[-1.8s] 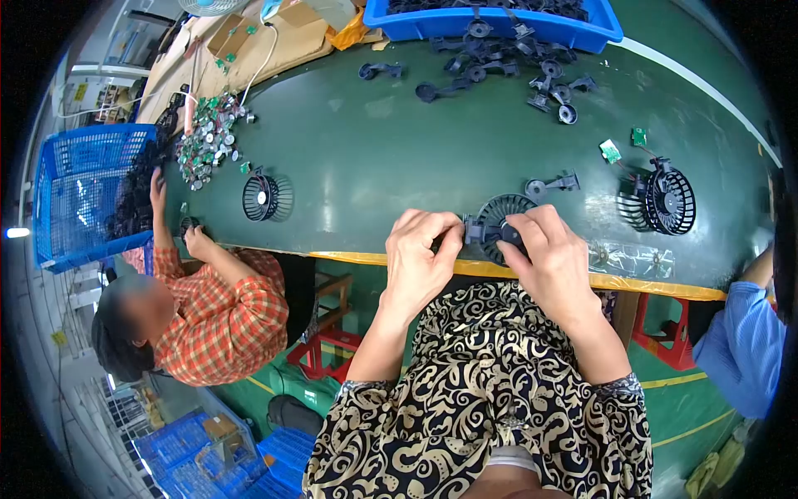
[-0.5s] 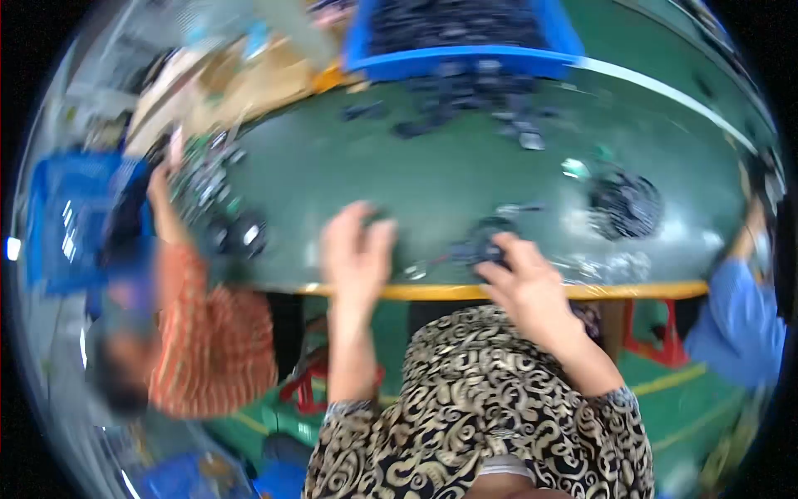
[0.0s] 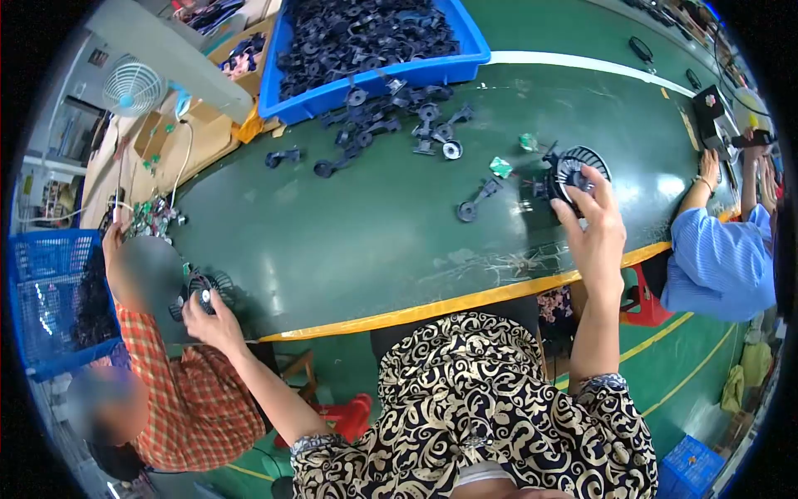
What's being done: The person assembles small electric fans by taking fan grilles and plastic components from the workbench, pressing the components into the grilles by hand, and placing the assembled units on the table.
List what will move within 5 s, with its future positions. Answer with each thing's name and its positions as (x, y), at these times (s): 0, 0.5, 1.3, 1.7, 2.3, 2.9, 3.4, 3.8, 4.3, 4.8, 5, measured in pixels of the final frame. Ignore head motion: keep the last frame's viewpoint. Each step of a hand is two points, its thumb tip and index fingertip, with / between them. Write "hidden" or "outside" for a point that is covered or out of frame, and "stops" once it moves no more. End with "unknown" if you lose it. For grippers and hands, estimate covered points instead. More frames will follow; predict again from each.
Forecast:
black round fan grille with motor: (579, 176) (618, 166) (603, 174) (603, 174) (603, 174) hidden hidden hidden hidden hidden hidden
black round fan grille with motor: (206, 297) (261, 286) (365, 268) (365, 266) (407, 265) (409, 263) (410, 263) (404, 261) (540, 180) (558, 174) (558, 174)
black round fan grille with motor: hidden (181, 299) (181, 299) (181, 299) (181, 299) (181, 299) (181, 299) (181, 299) (180, 290) (222, 281) (286, 253)
dark plastic motor cover bracket: (564, 182) (610, 163) hidden hidden hidden hidden hidden hidden hidden hidden hidden
dark plastic motor cover bracket: (478, 201) (478, 201) (494, 216) (504, 213) (402, 269) (403, 269) (402, 264) (399, 265) (533, 184) hidden hidden
left hand: (212, 290)/(196, 293) (308, 289)/(285, 265) (340, 291)/(327, 251) (342, 274)/(335, 266) (372, 278)/(371, 282) (371, 277)/(372, 269) (394, 263)/(367, 253) (387, 257)/(357, 235) (187, 276)/(166, 281) (212, 289)/(208, 283) (284, 270)/(284, 266)
right hand: (562, 203)/(570, 187) (615, 169)/(628, 156) (494, 226)/(491, 193) (513, 215)/(514, 194) (419, 274)/(418, 250) (420, 277)/(419, 254) (424, 270)/(426, 262) (402, 287)/(401, 249) (535, 204)/(548, 170) (435, 138)/(443, 121) (419, 116)/(432, 90)

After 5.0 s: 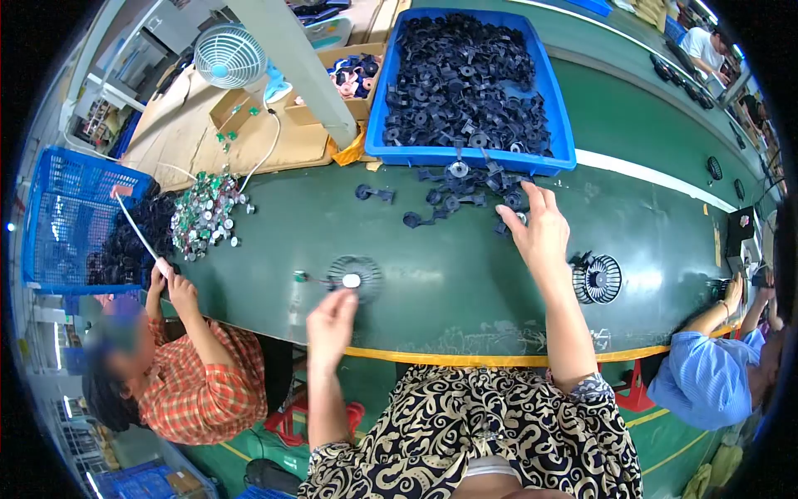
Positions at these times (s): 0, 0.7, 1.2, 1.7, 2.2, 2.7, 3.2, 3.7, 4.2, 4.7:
black round fan grille with motor: (353, 279) (448, 283) (440, 277) (435, 276) (462, 294) (482, 298) (477, 294) (474, 291) (546, 268) (641, 260)
dark plastic motor cover bracket: (512, 217) (491, 258) (501, 270) (510, 273) (510, 273) (465, 302) (459, 296) (454, 293) (507, 279) (632, 266)
left hand: (351, 297)/(349, 291) (416, 304)/(408, 277) (423, 304)/(420, 300) (428, 305)/(410, 309) (419, 298)/(413, 295) (432, 300)/(431, 300) (434, 293)/(424, 300) (444, 288)/(423, 265) (439, 273)/(428, 253) (438, 275)/(434, 261)
right hand: (508, 207)/(526, 188) (498, 257)/(480, 238) (503, 282)/(502, 265) (513, 283)/(518, 265) (515, 286)/(524, 266) (477, 312)/(481, 293) (478, 305)/(474, 292) (475, 301)/(474, 290) (505, 308)/(507, 292) (626, 273)/(637, 265)

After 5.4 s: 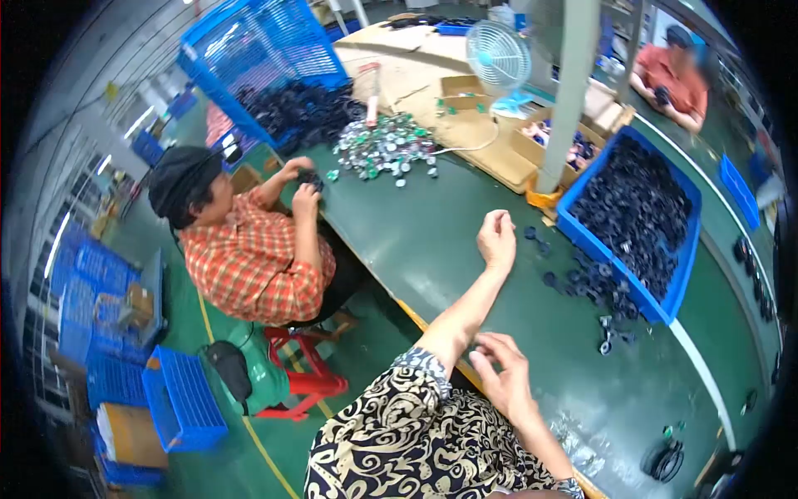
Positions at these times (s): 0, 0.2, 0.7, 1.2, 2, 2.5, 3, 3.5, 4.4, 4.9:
right hand: (471, 356)/(477, 337) (446, 358)/(452, 344) (449, 366)/(454, 352) (461, 393)/(462, 379) (469, 362)/(475, 351) (468, 385)/(468, 382) (466, 366)/(471, 364) (462, 332)/(470, 335) (461, 270)/(468, 270) (418, 357)/(425, 335)

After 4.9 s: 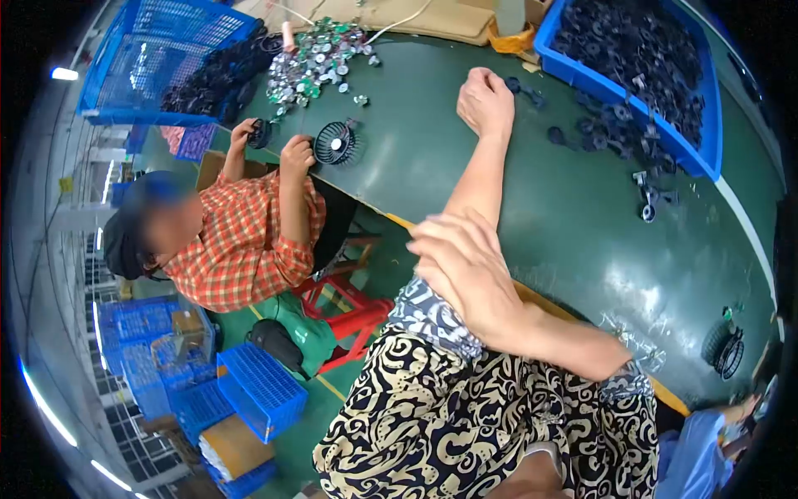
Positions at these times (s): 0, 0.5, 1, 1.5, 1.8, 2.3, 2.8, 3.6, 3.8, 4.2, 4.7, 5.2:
left hand: (490, 76)/(491, 78) (504, 81)/(501, 82) (535, 107)/(530, 106) (525, 95)/(519, 93) (523, 90)/(520, 91) (515, 82)/(513, 87) (509, 78)/(505, 81) (516, 82)/(510, 82) (519, 86)/(516, 90) (513, 80)/(509, 82) stops
right hand: (417, 277)/(416, 247) (441, 197)/(439, 168) (506, 156)/(505, 127) (507, 179)/(509, 160) (463, 236)/(468, 210) (399, 291)/(398, 248) (447, 175)/(451, 141) (474, 179)/(476, 170) (436, 305)/(434, 277) (419, 481)/(378, 432) (414, 467)/(374, 421) (476, 292)/(465, 246)

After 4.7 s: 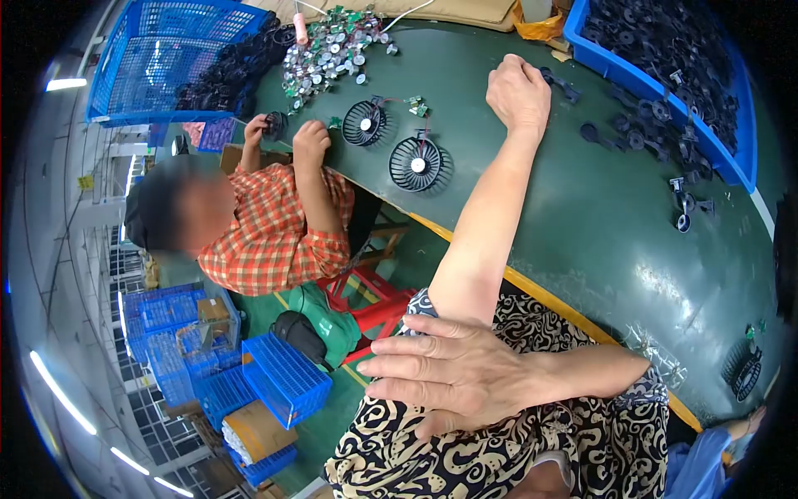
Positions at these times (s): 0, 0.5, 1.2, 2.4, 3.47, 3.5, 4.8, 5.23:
left hand: (526, 66)/(523, 70) (525, 66)/(522, 69) (526, 68)/(523, 71) (524, 65)/(521, 69) (528, 66)/(524, 70) (528, 66)/(524, 70) (419, 98)/(407, 85) (393, 119)/(371, 104)
right hand: (411, 438)/(376, 383) (491, 267)/(480, 218) (508, 259)/(508, 204) (501, 287)/(504, 235) (498, 296)/(507, 246) (498, 296)/(506, 248) (627, 286)/(631, 279) (692, 235)/(698, 235)

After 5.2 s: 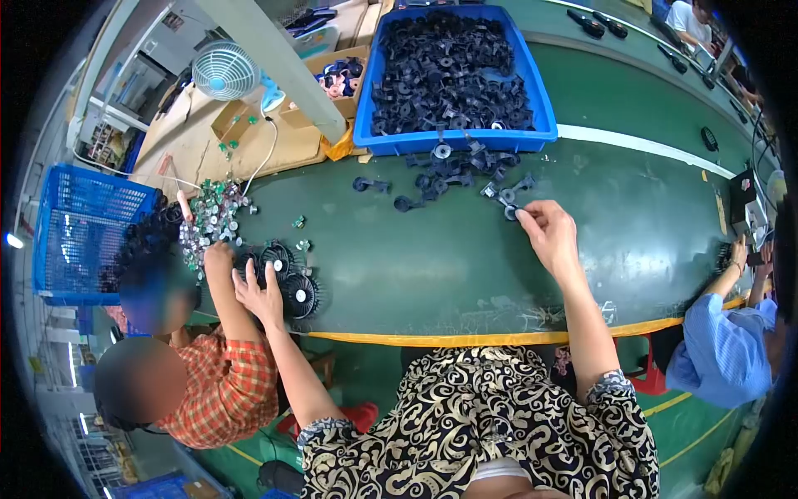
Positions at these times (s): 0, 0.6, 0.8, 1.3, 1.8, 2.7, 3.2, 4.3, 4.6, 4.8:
black round fan grille with motor: (277, 262) (344, 250) (350, 248) (350, 248) (350, 248) (350, 248) (350, 248) (383, 260) (436, 269) (437, 270)
black round fan grille with motor: (299, 296) (378, 286) (379, 286) (427, 273) (465, 272) (478, 280) (476, 281) (613, 241) stops
black round fan grille with motor: (251, 267) (304, 265) (307, 266) stops
dark plastic motor cover bracket: (503, 203) (502, 203) (503, 204) (525, 223) (538, 235) (468, 280) (463, 285) hidden hidden hidden
left hand: (268, 267)/(249, 261) (337, 264)/(313, 262) (347, 279)/(321, 266) (427, 310)/(426, 297) (430, 281)/(436, 251) (439, 287)/(437, 285) (437, 283)/(437, 284) (427, 285)/(404, 257) (415, 297)/(425, 271) (402, 281)/(406, 252)
right hand: (520, 215)/(528, 210) (501, 219)/(508, 200) (508, 215)/(512, 198) (532, 229)/(536, 227) (539, 245)/(547, 228) (484, 284)/(489, 262) (478, 290)/(476, 274) (551, 224)/(563, 219) (501, 182)/(524, 191) (512, 186)/(523, 186)

